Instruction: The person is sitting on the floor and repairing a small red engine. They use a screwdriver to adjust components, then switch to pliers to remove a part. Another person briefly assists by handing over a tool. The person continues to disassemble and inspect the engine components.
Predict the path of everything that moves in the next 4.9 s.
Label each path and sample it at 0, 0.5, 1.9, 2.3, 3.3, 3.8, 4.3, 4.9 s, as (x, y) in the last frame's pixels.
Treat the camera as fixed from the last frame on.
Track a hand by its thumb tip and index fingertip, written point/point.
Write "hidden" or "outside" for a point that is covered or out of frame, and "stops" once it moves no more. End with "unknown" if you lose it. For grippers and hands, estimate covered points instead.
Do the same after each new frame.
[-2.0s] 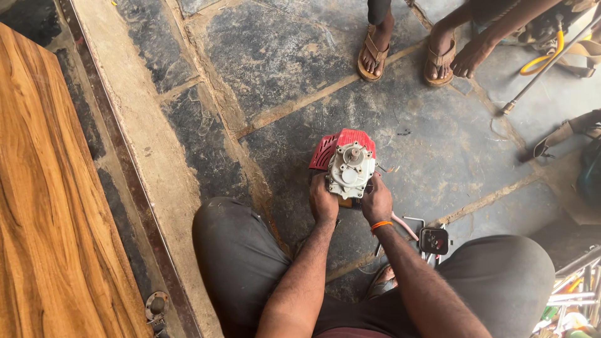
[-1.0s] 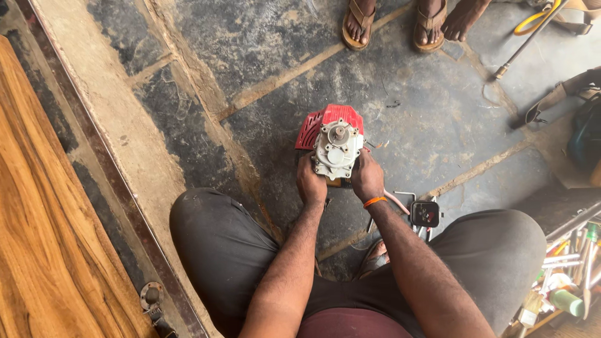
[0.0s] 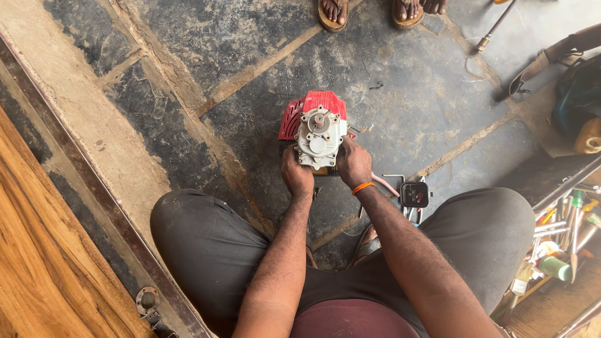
small red engine: (315, 127) (315, 127) (320, 124) (338, 133) (338, 122) stops
silver metal gearbox housing: (319, 139) (319, 139) (326, 126) (329, 136) (327, 111) stops
pink-handled pliers: (378, 180) (365, 177) (356, 178) (364, 182) (317, 164) (322, 173) (339, 168) (342, 167)
left hand: (307, 150)/(299, 142) (306, 150)/(300, 143) (334, 106)/(319, 99) (343, 118)/(337, 99) (334, 86)/(319, 79) (338, 89)/(325, 86) (336, 89)/(322, 87) (332, 92)/(317, 87)
right hand: (339, 144)/(340, 140) (357, 180)/(374, 169) (344, 175)/(358, 178) (346, 198)/(342, 193) (319, 164)/(308, 171) (333, 167)/(323, 176) (344, 160)/(331, 174) (347, 158)/(336, 171)

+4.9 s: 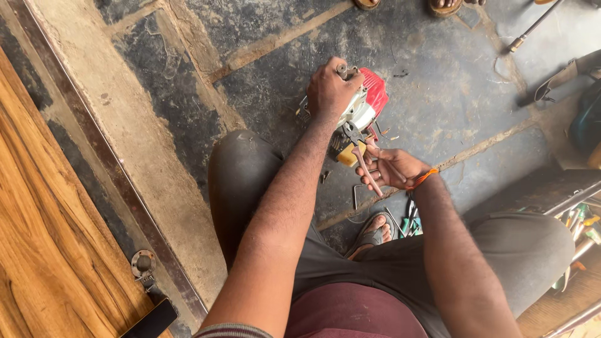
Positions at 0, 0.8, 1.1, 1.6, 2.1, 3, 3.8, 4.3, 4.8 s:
small red engine: (360, 105) (362, 106) (363, 108) (350, 113) (345, 108) stops
silver metal gearbox housing: (351, 98) (356, 99) (356, 102) (364, 107) (363, 104) (354, 121) stops
pink-handled pliers: (361, 153) (340, 157) (363, 158) (386, 179) (380, 186) stops
left hand: (360, 74)/(344, 67) (365, 78)/(348, 70) (363, 81)/(350, 76) (379, 92)/(352, 77) (380, 86)/(348, 88) (330, 127)/(330, 117) stops
right hand: (366, 145)/(351, 157) (343, 153)/(334, 161) (366, 150)/(359, 169) (380, 193)/(381, 191) (372, 145)/(383, 139) (367, 133)/(374, 129) (376, 137)/(374, 129) (375, 136)/(375, 129) (370, 132)/(372, 125)

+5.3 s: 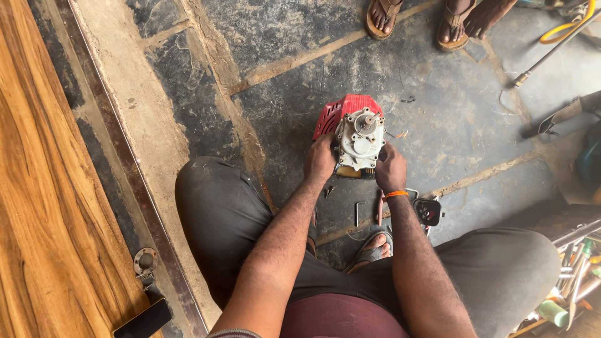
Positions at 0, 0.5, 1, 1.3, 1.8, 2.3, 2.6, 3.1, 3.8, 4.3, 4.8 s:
left hand: (334, 144)/(339, 132) (338, 146)/(339, 131) (335, 144)/(339, 127) (338, 144)/(340, 130) (337, 136)/(338, 121) (340, 135)/(340, 120) (337, 137)/(340, 127) (336, 139)/(340, 121) (339, 138)/(341, 125) stops
right hand: (370, 151)/(377, 138) (370, 152)/(377, 140) (373, 153)/(379, 143) (371, 153)/(378, 141) (382, 143)/(376, 136) (378, 145)/(377, 140) (387, 146)/(382, 132) (365, 145)/(372, 132) (369, 144)/(376, 133) (363, 145)/(370, 131) (366, 149)/(371, 130)

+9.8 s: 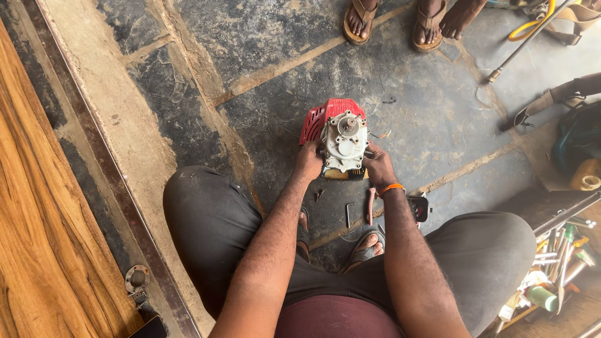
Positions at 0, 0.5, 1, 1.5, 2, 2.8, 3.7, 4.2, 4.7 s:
left hand: (328, 145)/(334, 132) (323, 147)/(328, 129) (323, 147)/(326, 132) (321, 147)/(326, 132) (316, 137)/(313, 130) (324, 181)/(318, 183) (333, 182)/(329, 191) (343, 193)/(338, 199) (362, 183)/(351, 186)
right hand: (347, 149)/(344, 131) (348, 152)/(346, 134) (350, 153)/(348, 134) (350, 155)/(347, 132) (364, 137)/(362, 132) (336, 205)/(336, 205) (332, 200)/(333, 198) (335, 198)/(337, 197) (359, 182)/(365, 186)

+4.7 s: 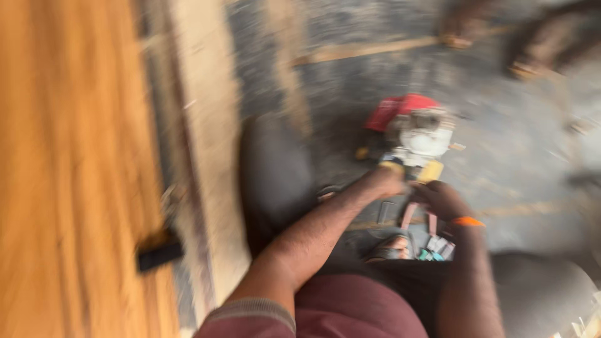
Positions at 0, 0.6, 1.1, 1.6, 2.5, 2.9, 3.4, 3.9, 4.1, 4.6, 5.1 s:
silver metal gearbox housing: (422, 137) (422, 137) (422, 137) (422, 137) (450, 120) (431, 103) (350, 142) (327, 175) (327, 174) (357, 150) (390, 174)
left hand: (414, 186)/(401, 186) (210, 143)/(208, 144) (189, 171)/(172, 164) (384, 64)/(359, 44) (465, 83)/(451, 105) (403, 62)/(433, 78) (329, 101)/(365, 106) (309, 124)/(347, 127) (313, 124)/(350, 130) (340, 105)/(375, 117) (366, 125)/(393, 143)
right hand: (411, 185)/(413, 191) (397, 193)/(400, 201) (422, 196)/(422, 195) (491, 139)/(476, 145) (484, 113)/(467, 112) (567, 167)/(506, 114) (488, 180)/(467, 177) (437, 178)/(445, 169) (432, 179)/(427, 171) (455, 173)/(418, 164) (453, 188)/(435, 149)

